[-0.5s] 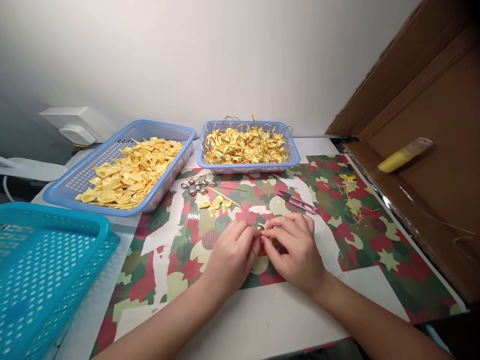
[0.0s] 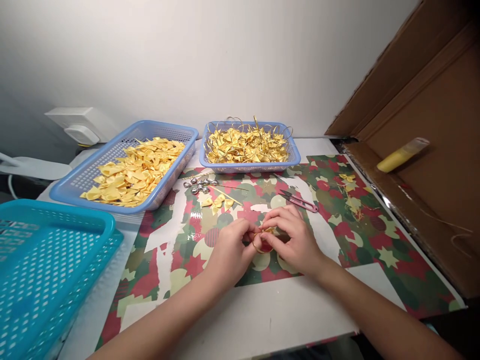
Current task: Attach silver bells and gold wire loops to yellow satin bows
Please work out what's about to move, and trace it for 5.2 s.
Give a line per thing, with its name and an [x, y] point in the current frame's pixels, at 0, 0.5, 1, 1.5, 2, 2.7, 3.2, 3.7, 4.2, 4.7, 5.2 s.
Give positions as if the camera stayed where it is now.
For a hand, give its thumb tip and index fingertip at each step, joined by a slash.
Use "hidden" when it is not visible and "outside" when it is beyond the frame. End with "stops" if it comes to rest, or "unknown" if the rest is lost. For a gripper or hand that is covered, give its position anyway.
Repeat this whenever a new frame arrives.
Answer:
yellow satin bow with bell and gold loop: [264, 231] [266, 234] [265, 236] [260, 229] [254, 233] [261, 221] [264, 225] [258, 225] [256, 224] [258, 220] [259, 213]
left hand: [262, 234]/[259, 240] [259, 237]/[257, 243] [254, 242]/[256, 246] [240, 241]/[265, 225] [267, 216]/[260, 223] [260, 210]/[262, 220] [259, 214]/[263, 223] [259, 212]/[260, 223] [259, 212]/[258, 227] [260, 210]/[261, 223] [254, 206]/[256, 212]
right hand: [264, 230]/[263, 233] [271, 214]/[267, 221] [272, 203]/[271, 210] [265, 204]/[263, 209] [268, 188]/[268, 194] [258, 206]/[256, 206] [262, 212]/[265, 216] [260, 211]/[262, 214] [261, 209]/[262, 214] [263, 204]/[264, 209] [262, 203]/[264, 209]

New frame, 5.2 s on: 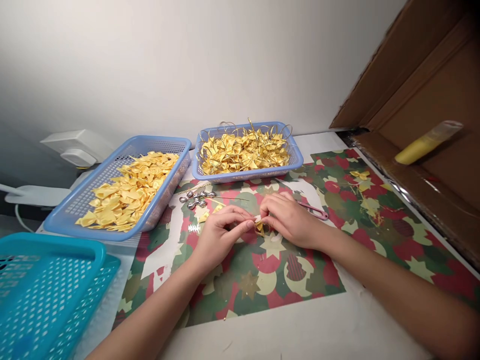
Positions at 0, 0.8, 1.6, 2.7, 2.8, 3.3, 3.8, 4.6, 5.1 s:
left hand: [253, 221]/[257, 227] [257, 221]/[257, 232] [261, 225]/[259, 234] [258, 228]/[255, 240] [259, 227]/[257, 238] [259, 225]/[257, 238] [261, 227]/[257, 238] [257, 228]/[253, 241] [260, 226]/[260, 233]

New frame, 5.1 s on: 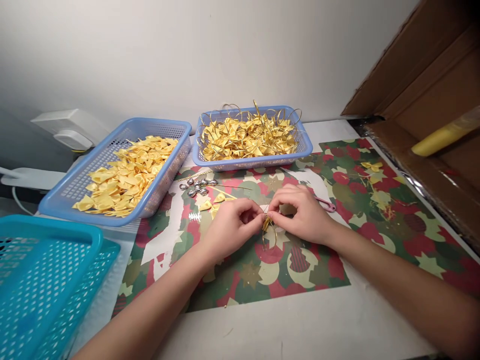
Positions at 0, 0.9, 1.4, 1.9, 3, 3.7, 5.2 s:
yellow satin bow with bell and gold loop: [268, 222] [272, 220] [274, 218] [279, 214] [277, 211] [276, 210] [277, 204]
left hand: [264, 216]/[263, 223] [269, 220]/[265, 223] [274, 224]/[268, 228] [273, 212]/[269, 218] [274, 209]/[271, 206] [266, 213]/[268, 215] [263, 194]/[260, 201]
right hand: [270, 212]/[272, 218] [282, 216]/[281, 218] [280, 215]/[279, 219] [278, 211]/[277, 214] [281, 204]/[277, 207] [279, 202]/[277, 206] [280, 193]/[277, 188]

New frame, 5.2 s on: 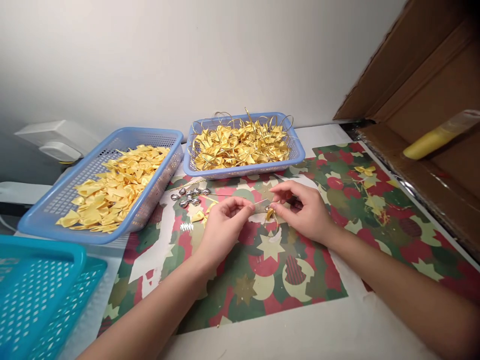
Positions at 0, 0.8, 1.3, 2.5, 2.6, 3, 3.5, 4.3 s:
yellow satin bow with bell and gold loop: [271, 214] [249, 237] [253, 248] [258, 252] stops
pink thread snips: hidden [293, 196] [274, 205] hidden hidden hidden hidden hidden
left hand: [256, 204]/[254, 211] [247, 193]/[244, 198] [251, 199]/[250, 203] [255, 202]/[253, 207] [255, 203]/[253, 208] [255, 203]/[253, 209] [255, 204]/[254, 211] [265, 208]/[261, 219]
right hand: [273, 202]/[270, 197] [289, 203]/[295, 205] [272, 210]/[276, 212] [256, 213]/[257, 214] [253, 212]/[256, 218] [268, 197]/[269, 207] [256, 211]/[258, 219] [264, 203]/[261, 190]

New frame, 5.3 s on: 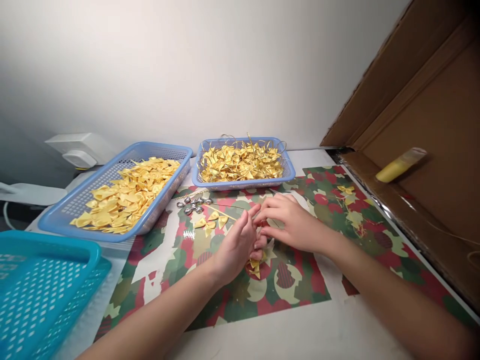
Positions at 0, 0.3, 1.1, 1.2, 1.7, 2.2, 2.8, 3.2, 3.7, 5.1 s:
yellow satin bow with bell and gold loop: [255, 265] [255, 264] [257, 228] [255, 224] [258, 227] [258, 230] [260, 231] [261, 230] [261, 231] [259, 237]
left hand: [251, 207]/[270, 208] [255, 209]/[273, 209] [254, 218]/[257, 227] [254, 215]/[259, 218] [262, 226]/[267, 223] [262, 229]/[263, 232] [261, 228]/[262, 232] [258, 227]/[259, 230] [258, 228]/[255, 227] [255, 229]/[256, 232]
right hand: [261, 229]/[257, 230] [264, 228]/[267, 234] [267, 219]/[269, 225] [267, 217]/[267, 224] [267, 219]/[270, 227] [264, 222]/[263, 224] [262, 223]/[266, 230] [262, 222]/[267, 229] [263, 221]/[266, 228] [263, 225]/[261, 229]

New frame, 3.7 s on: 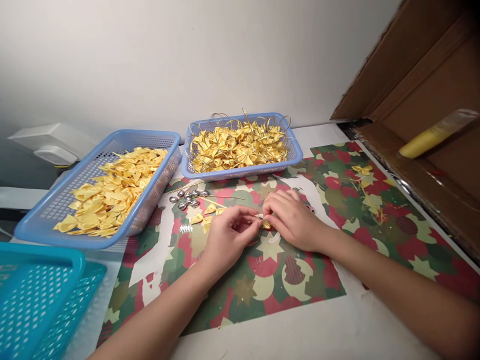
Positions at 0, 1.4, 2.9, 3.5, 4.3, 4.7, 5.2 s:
yellow satin bow with bell and gold loop: [265, 224] [263, 232] [262, 234] [261, 237] [260, 235] stops
left hand: [261, 222]/[257, 220] [257, 223]/[259, 226] [263, 223]/[259, 228] [262, 225]/[257, 230] [263, 221]/[255, 221] stops
right hand: [266, 213]/[270, 221] [266, 218]/[265, 222] [268, 220]/[269, 223] [268, 221]/[271, 228] [267, 221]/[270, 226] [268, 223]/[268, 225] [263, 222]/[269, 226]

